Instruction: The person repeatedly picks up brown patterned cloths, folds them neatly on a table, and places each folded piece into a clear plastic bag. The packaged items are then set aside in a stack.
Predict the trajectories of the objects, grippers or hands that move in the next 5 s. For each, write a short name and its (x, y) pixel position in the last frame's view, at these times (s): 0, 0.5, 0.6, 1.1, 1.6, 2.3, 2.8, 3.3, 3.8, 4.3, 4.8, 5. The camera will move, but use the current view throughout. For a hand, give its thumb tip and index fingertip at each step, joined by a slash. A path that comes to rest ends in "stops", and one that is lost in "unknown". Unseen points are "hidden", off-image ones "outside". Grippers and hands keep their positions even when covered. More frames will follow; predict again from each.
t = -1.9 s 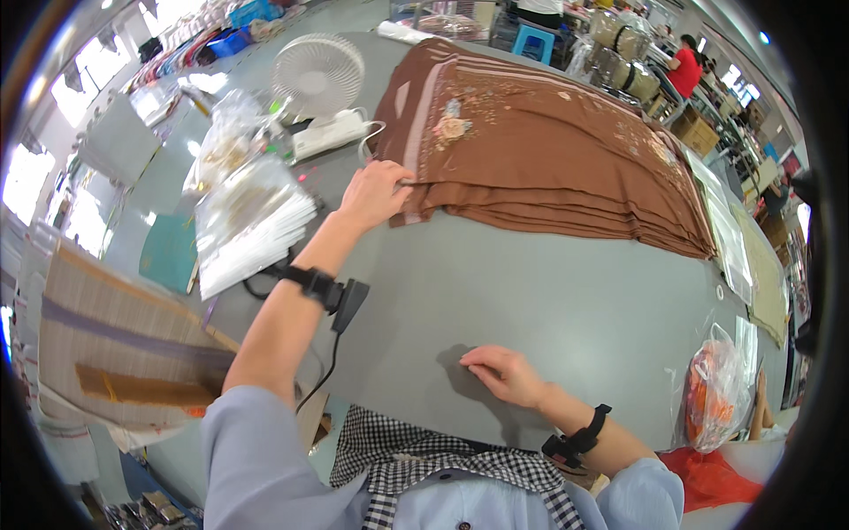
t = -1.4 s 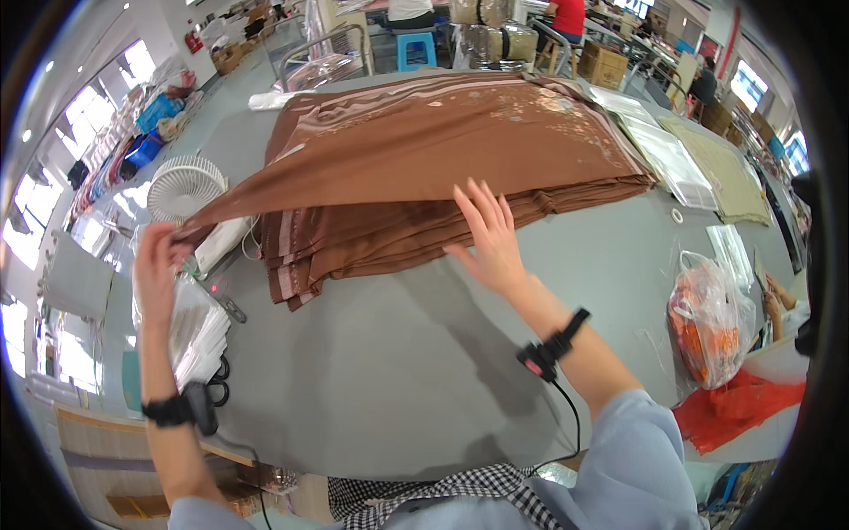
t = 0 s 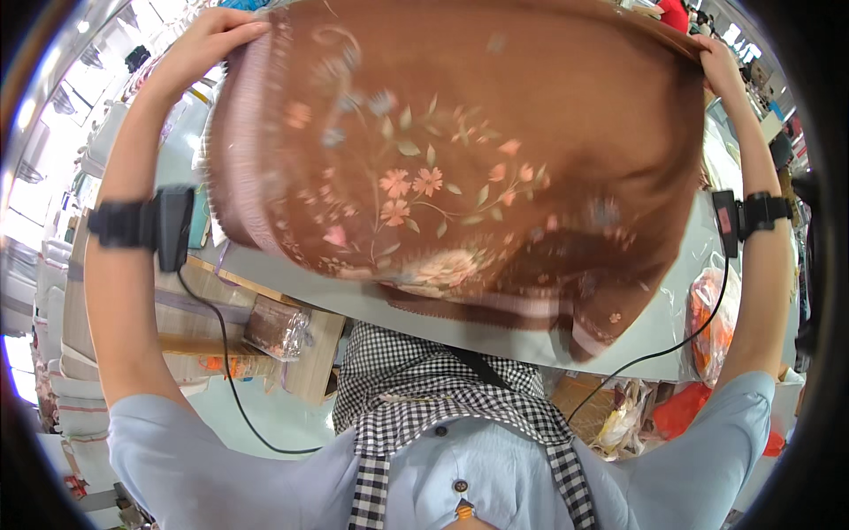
brown floral cloth: (464, 159) (482, 29) (471, 46) (475, 266) (473, 249) (471, 265) (455, 272) (473, 266) (452, 260) (423, 263) (470, 263) (461, 269)
left hand: (253, 31)/(252, 36) (112, 37)/(125, 17) (116, 86)/(129, 62) (296, 358)/(300, 339) (338, 276)/(332, 236) (321, 209)/(317, 193) (307, 268)/(312, 263) (534, 275)/(530, 244) (307, 280)/(308, 262) (348, 270)/(351, 240) (473, 275)/(480, 240) (459, 305)/(448, 257)

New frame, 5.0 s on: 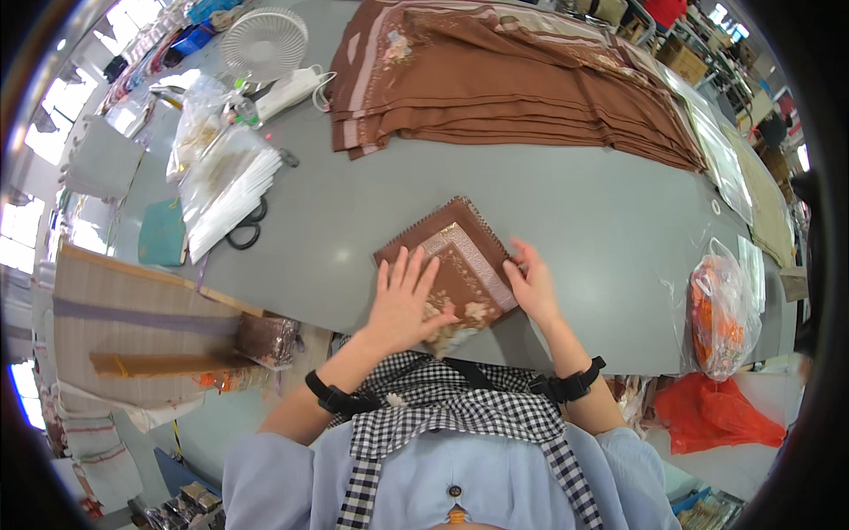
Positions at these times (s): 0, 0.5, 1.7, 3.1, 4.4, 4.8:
brown floral cloth: (448, 272) (449, 284) (461, 292) (431, 283) (380, 252) (397, 251)
clear plastic bag: hidden hidden (390, 229) (393, 214) (387, 250) (404, 257)
left hand: (447, 311)/(433, 260) (391, 294)/(410, 285) (407, 292)/(416, 279) (381, 275)/(392, 245) (462, 367)/(455, 320) (415, 280)/(427, 245)
right hand: (504, 263)/(505, 243) (412, 293)/(415, 247) (428, 275)/(429, 264) (389, 280)/(389, 252) (417, 296)/(394, 273) (411, 322)/(394, 291)

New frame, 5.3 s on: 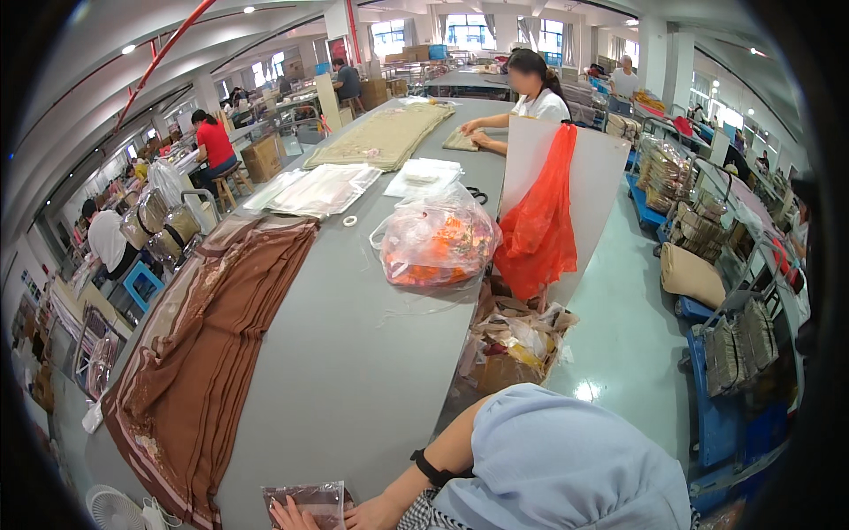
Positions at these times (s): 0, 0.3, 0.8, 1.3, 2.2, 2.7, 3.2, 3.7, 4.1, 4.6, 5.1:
brown floral cloth: (308, 509) (294, 512) (296, 519) outside (335, 528) outside outside outside outside stops
brown floral cloth: (188, 338) (188, 338) (188, 338) (188, 338) (188, 338) (188, 338) (188, 338) (188, 338) (188, 338) (196, 352) (192, 410)
clear plastic bag: (305, 507) (294, 511) (296, 518) outside (336, 526) outside outside outside outside stops
left hand: (305, 513)/(286, 499) (312, 520)/(289, 503) outside/(293, 518) outside outside outside outside outside outside (143, 493)/(140, 492) unknown
right hand: outside outside outside (346, 521)/(344, 524) (358, 503)/(369, 501) outside (358, 528)/outside (367, 529)/outside outside (295, 464)/(289, 465) (206, 411)/(186, 412)

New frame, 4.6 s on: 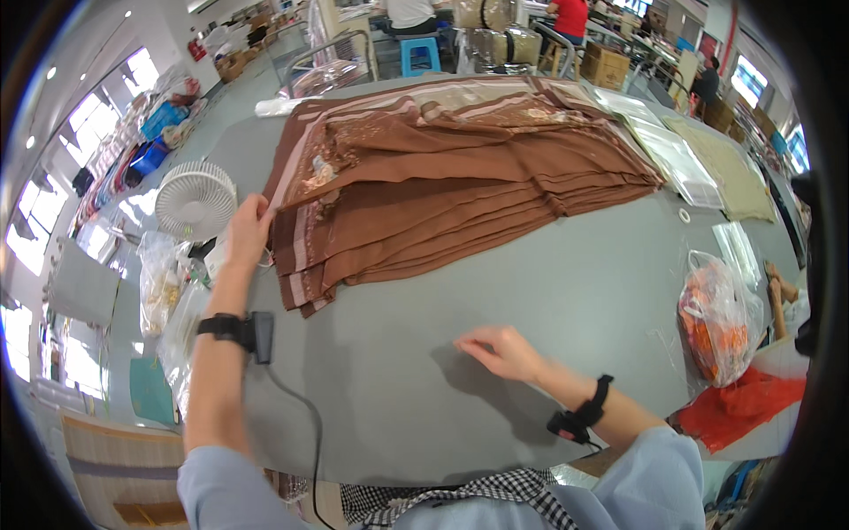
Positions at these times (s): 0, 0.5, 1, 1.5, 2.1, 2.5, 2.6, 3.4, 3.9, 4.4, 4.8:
brown floral cloth: (451, 148) (405, 191) (401, 219) (384, 252) (443, 252) (365, 110) (368, 111) (447, 362) (450, 357) (442, 368) (443, 366)
left hand: (263, 210)/(259, 206) (147, 353)/(167, 363) (389, 433)/(390, 419) unknown
right hand: (468, 351)/(460, 343) (465, 229)/(441, 207) (622, 2)/outside (746, 100)/(732, 86) outside unknown

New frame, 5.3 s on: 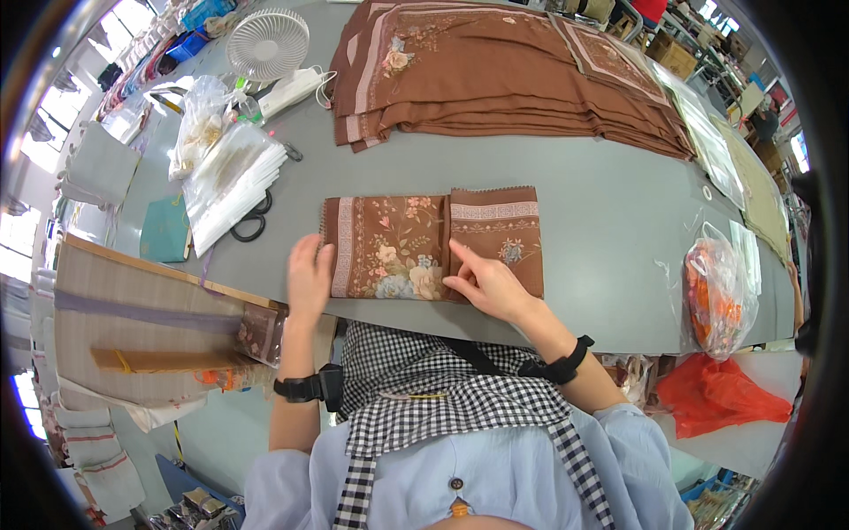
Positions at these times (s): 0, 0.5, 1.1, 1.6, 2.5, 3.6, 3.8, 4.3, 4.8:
brown floral cloth: (435, 246) (429, 251) (459, 238) (467, 269) (532, 276) (470, 277) (475, 269) (477, 266) (441, 270)
clear plastic bag: hidden hidden hidden hidden (245, 178) (434, 215) (444, 210) (427, 197) (411, 196)
left hand: (339, 248)/(330, 241) (332, 282)/(331, 274) (499, 264)/(486, 225) (476, 331)/(462, 271) (240, 188)/(241, 174) (386, 278)/(383, 276) (407, 267)/(411, 256) (414, 259)/(419, 236) (408, 263)/(424, 232)
right hand: (459, 275)/(461, 242) (450, 251)/(454, 230) (515, 243)/(505, 237) (524, 250)/(523, 234) (509, 259)/(502, 239) (441, 258)/(439, 240) (434, 261)/(433, 242) (432, 259)/(434, 247) (402, 261)/(405, 242)

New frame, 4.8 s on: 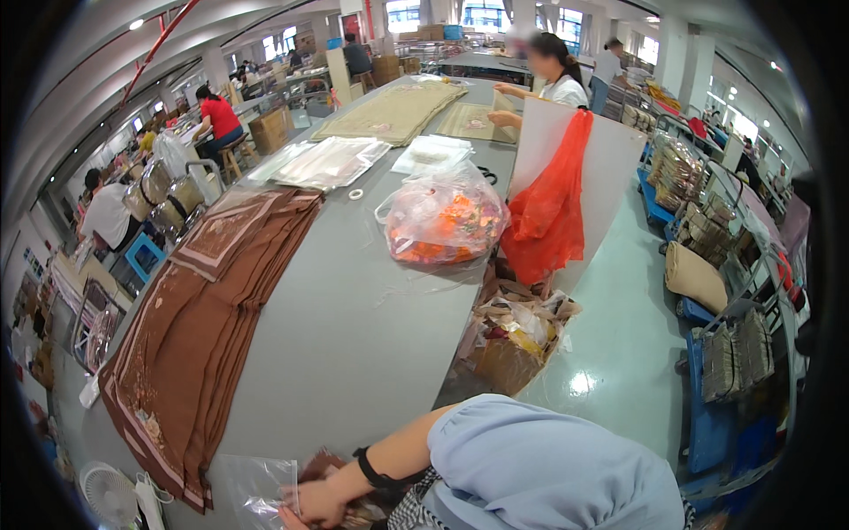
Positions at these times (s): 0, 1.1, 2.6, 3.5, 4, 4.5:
brown floral cloth: (332, 493) (315, 511) (293, 517) (311, 512) outside outside
clear plastic bag: (257, 493) (294, 510) (293, 515) (313, 511) outside outside
left hand: (311, 520)/(286, 502) (383, 524)/(371, 509) (337, 504)/(294, 495) outside outside outside
right hand: (312, 519)/(297, 510) (327, 526)/(320, 529) (354, 486)/(325, 485) (358, 520)/(367, 521) (337, 528)/(313, 529) (348, 504)/(321, 508)

